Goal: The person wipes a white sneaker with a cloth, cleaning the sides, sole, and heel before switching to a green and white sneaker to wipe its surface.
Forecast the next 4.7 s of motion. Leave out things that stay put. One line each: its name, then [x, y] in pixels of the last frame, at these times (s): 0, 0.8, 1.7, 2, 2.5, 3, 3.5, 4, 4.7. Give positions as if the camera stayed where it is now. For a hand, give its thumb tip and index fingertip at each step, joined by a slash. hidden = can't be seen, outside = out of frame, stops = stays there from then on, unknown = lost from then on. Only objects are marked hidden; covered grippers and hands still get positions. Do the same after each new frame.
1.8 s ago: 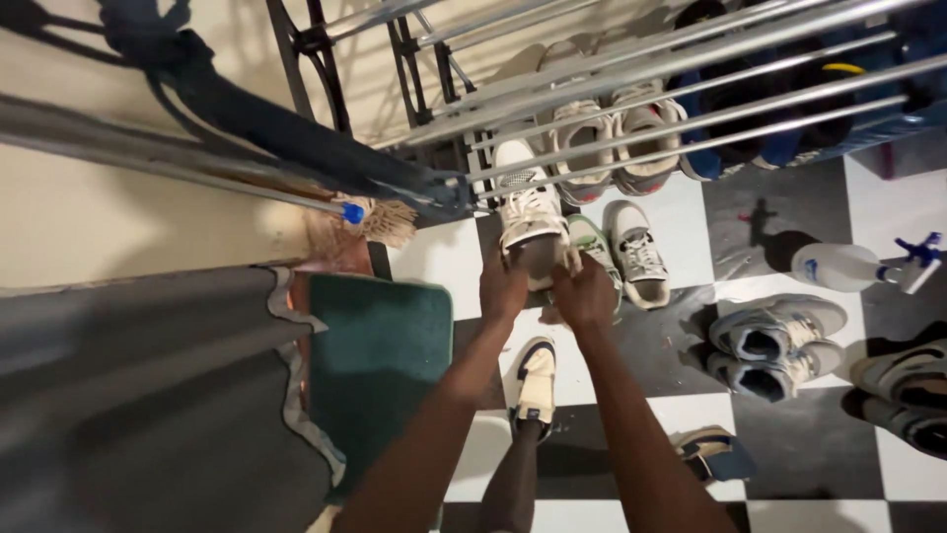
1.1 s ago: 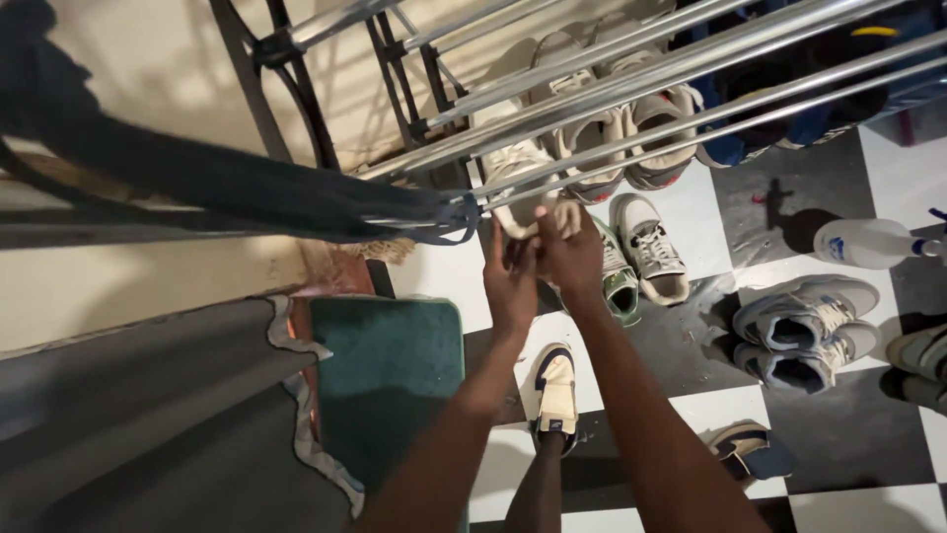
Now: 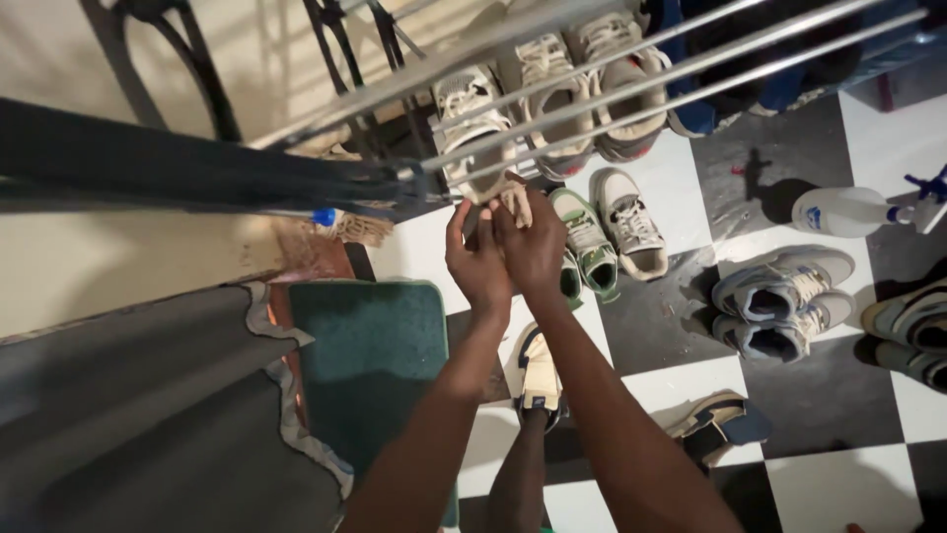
white sneaker with black trim: [630, 224] [630, 224] [650, 233] [710, 305] outside hidden hidden hidden hidden
beige cloth: [513, 203] [727, 324] [780, 360] [843, 408] outside hidden hidden hidden hidden
left hand: [487, 214]/[472, 199] [596, 297]/[606, 300] [610, 267]/[618, 263] [655, 358]/[664, 333] outside unknown
right hand: [500, 201]/[509, 186] [750, 317]/[740, 300] [833, 355]/[820, 336] [856, 404]/[860, 388] outside unknown

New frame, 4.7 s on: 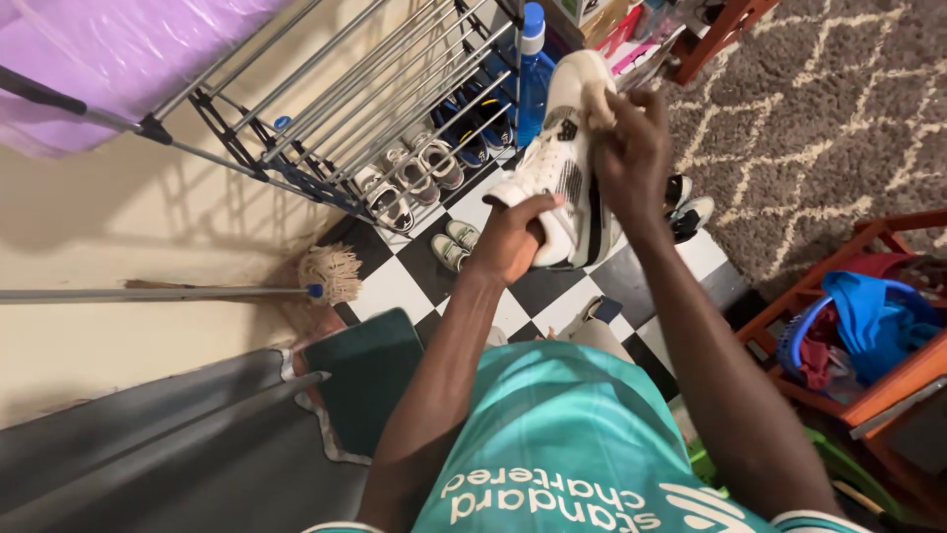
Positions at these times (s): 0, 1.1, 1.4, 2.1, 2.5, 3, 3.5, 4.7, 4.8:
white sneaker with black trim: [559, 166] [586, 158] [582, 134] [607, 169] [612, 169] [615, 160] [621, 177] [595, 141] [603, 142]
beige cloth: [598, 107] [638, 129] [593, 187] [662, 136] [639, 167] [623, 202] [676, 156] [651, 184] [657, 155]
left hand: [555, 198]/[558, 182] [591, 185]/[599, 164] [579, 165]/[587, 151] [605, 208]/[608, 178] [606, 205]/[607, 173] [600, 206]/[607, 178] [613, 226]/[612, 203] [577, 176]/[587, 154] [586, 179]/[592, 152]
right hand: [605, 129]/[601, 98] [637, 135]/[630, 152] [590, 203]/[591, 184] [653, 164]/[648, 146] [644, 191]/[640, 161] [630, 222]/[622, 192] [666, 168]/[673, 150] [651, 185]/[651, 169] [646, 175]/[650, 158]

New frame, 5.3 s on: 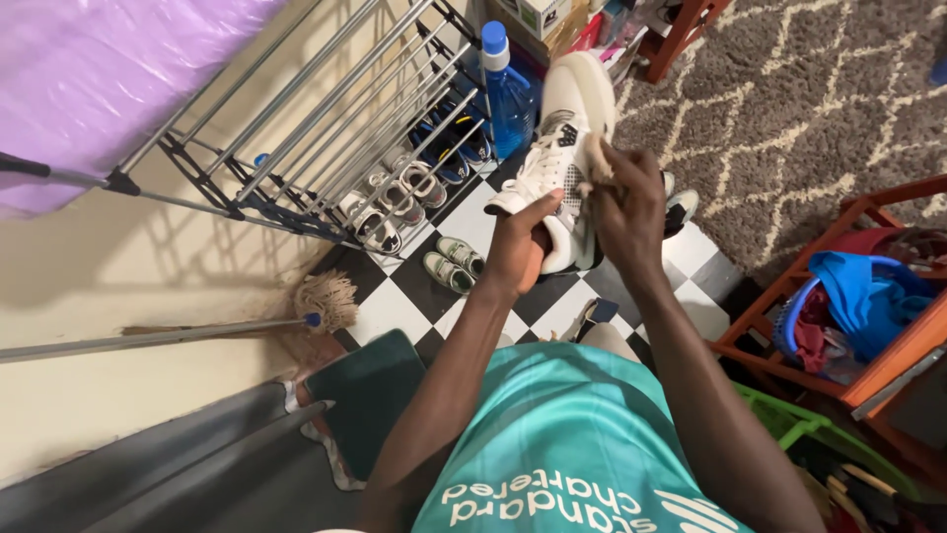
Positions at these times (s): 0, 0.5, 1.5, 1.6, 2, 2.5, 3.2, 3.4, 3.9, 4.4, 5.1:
white sneaker with black trim: [562, 163] [576, 165] [623, 215] [613, 220] [590, 206] [568, 188] [577, 196] [580, 196] [560, 182] [535, 155] [518, 145]
beige cloth: [596, 160] [634, 143] [730, 158] [711, 150] [716, 132] [574, 181] [594, 189] [598, 169] [579, 205] [562, 198] [550, 180]
left hand: [555, 197]/[561, 177] [576, 224]/[574, 212] [496, 199]/[513, 203] [526, 192]/[552, 192] [557, 208]/[589, 216] [581, 234]/[561, 190] [594, 242]/[579, 195] [599, 239]/[581, 197] [520, 189]/[561, 175] [523, 168]/[541, 163] [513, 166]/[507, 156]
right hand: [604, 188]/[596, 153] [632, 148]/[626, 130] [688, 157]/[709, 138] [673, 152]/[685, 136] [751, 111]/[738, 96] [582, 213]/[593, 164] [614, 227]/[600, 182] [613, 202]/[606, 155] [598, 248]/[571, 209] [578, 245]/[549, 200] [570, 229]/[540, 160]

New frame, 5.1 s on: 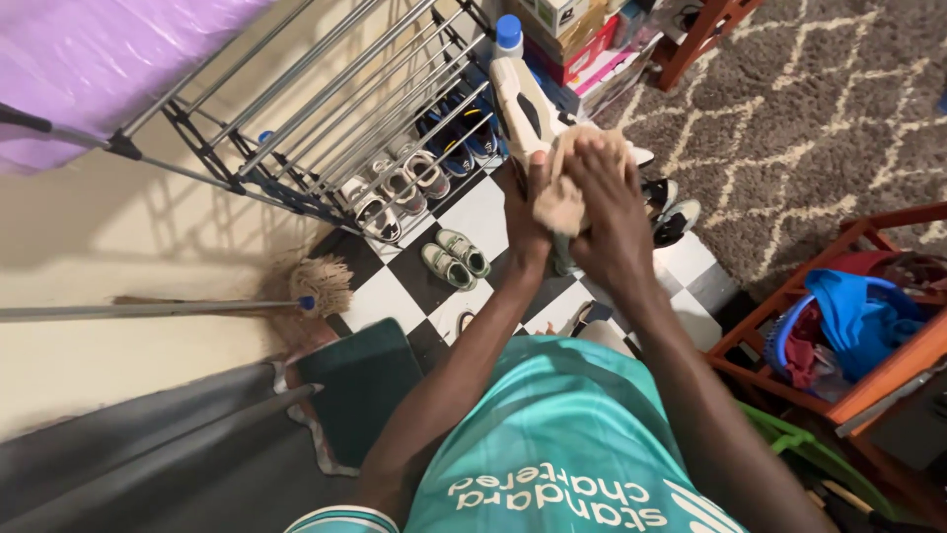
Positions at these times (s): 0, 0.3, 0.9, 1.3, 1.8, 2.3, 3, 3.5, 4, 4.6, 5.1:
white sneaker with black trim: [540, 141] [546, 152] [571, 146] [551, 154] [560, 171] [554, 164] [568, 178] [581, 181] [580, 186] [564, 181] [569, 178]
beige cloth: [573, 178] [571, 173] [607, 175] [607, 202] [621, 185] [582, 237] [599, 250] [613, 236] [626, 234] [609, 223] [603, 230]
left hand: [535, 161]/[526, 151] [542, 180]/[541, 161] [568, 157]/[546, 153] [523, 152]/[530, 152] [524, 172]/[536, 166] [514, 177]/[529, 164] [526, 188]/[573, 167] [542, 183]/[588, 171] [533, 197]/[572, 175] [522, 186]/[558, 163] [525, 189]/[563, 168]
right hand: [588, 229]/[565, 157] [582, 196]/[566, 156] [642, 201]/[609, 144] [606, 234]/[604, 176] [624, 213]/[634, 154] [572, 255]/[578, 213] [585, 259]/[590, 213] [588, 244]/[610, 193] [614, 233]/[626, 197] [594, 225]/[614, 182] [595, 230]/[605, 193]

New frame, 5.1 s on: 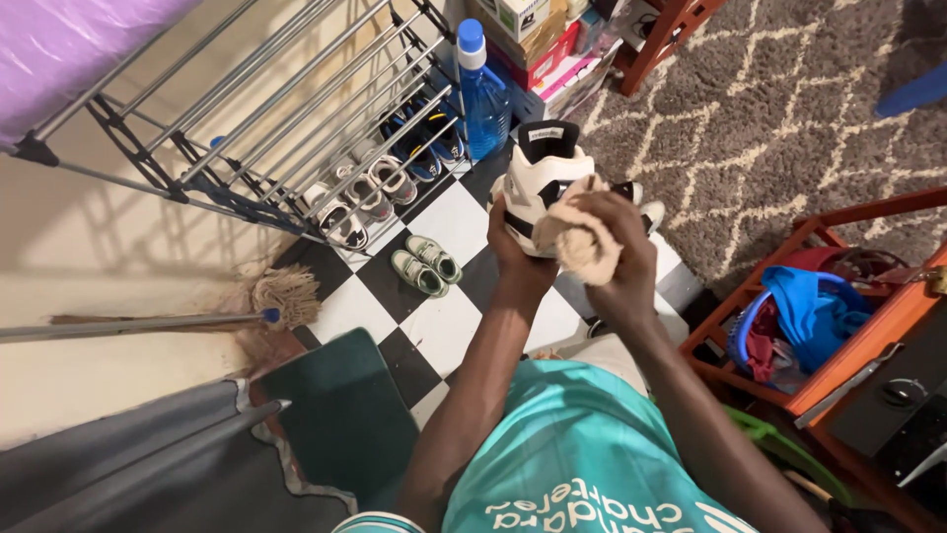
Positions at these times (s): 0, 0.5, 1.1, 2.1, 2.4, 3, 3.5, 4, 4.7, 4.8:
white sneaker with black trim: [543, 185] [539, 193] [526, 187] [528, 171] [526, 162] [558, 181] [596, 214] [604, 240] stops
beige cloth: [580, 240] [598, 224] [658, 214] [551, 246] [558, 239] [573, 177] [612, 134] [595, 174] [584, 160] [595, 148]
left hand: [498, 196]/[536, 175] [499, 190]/[535, 171] [478, 185]/[506, 163] [507, 184]/[517, 167] [512, 186]/[510, 164] [552, 195]/[544, 173] [574, 221]/[575, 211] [581, 231]/[586, 226] [553, 212]/[580, 211] [552, 212]/[579, 216]
right hand: [571, 239]/[581, 201] [586, 220]/[602, 185] [641, 210]/[667, 182] [532, 263]/[544, 200] [548, 252]/[548, 200] [575, 175]/[571, 146] [595, 125]/[596, 100] [577, 186]/[569, 162] [594, 194]/[561, 155] [589, 175]/[564, 150]

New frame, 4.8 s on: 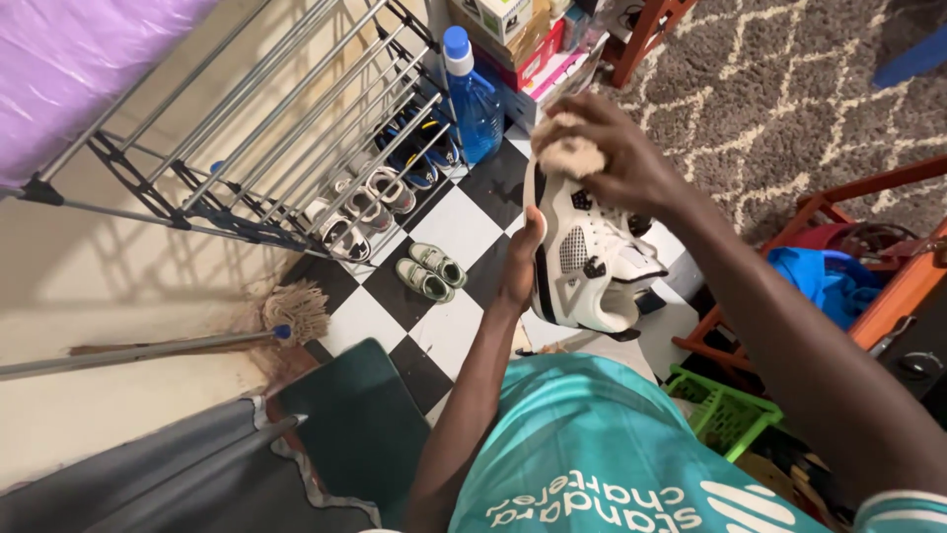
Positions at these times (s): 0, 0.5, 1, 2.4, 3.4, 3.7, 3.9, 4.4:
white sneaker with black trim: [586, 244] [562, 219] [579, 228] [552, 209] [531, 202] [546, 208] [533, 202] [537, 204]
beige cloth: [568, 148] [593, 145] [617, 142] [607, 134] [578, 182] [591, 188] [578, 220] [591, 240]
left hand: [534, 214]/[564, 216] [499, 204]/[559, 190] [524, 202]/[574, 194] [521, 215]/[520, 205] [502, 205]/[504, 196] [510, 194]/[513, 188] [515, 185]/[526, 179] [492, 186]/[533, 170]
right hand: [565, 175]/[538, 152] [583, 157]/[582, 147] [604, 148]/[606, 159] [609, 155]/[608, 113] [569, 198]/[561, 177] [576, 196]/[572, 160] [566, 244]/[565, 209] [560, 247]/[585, 207]

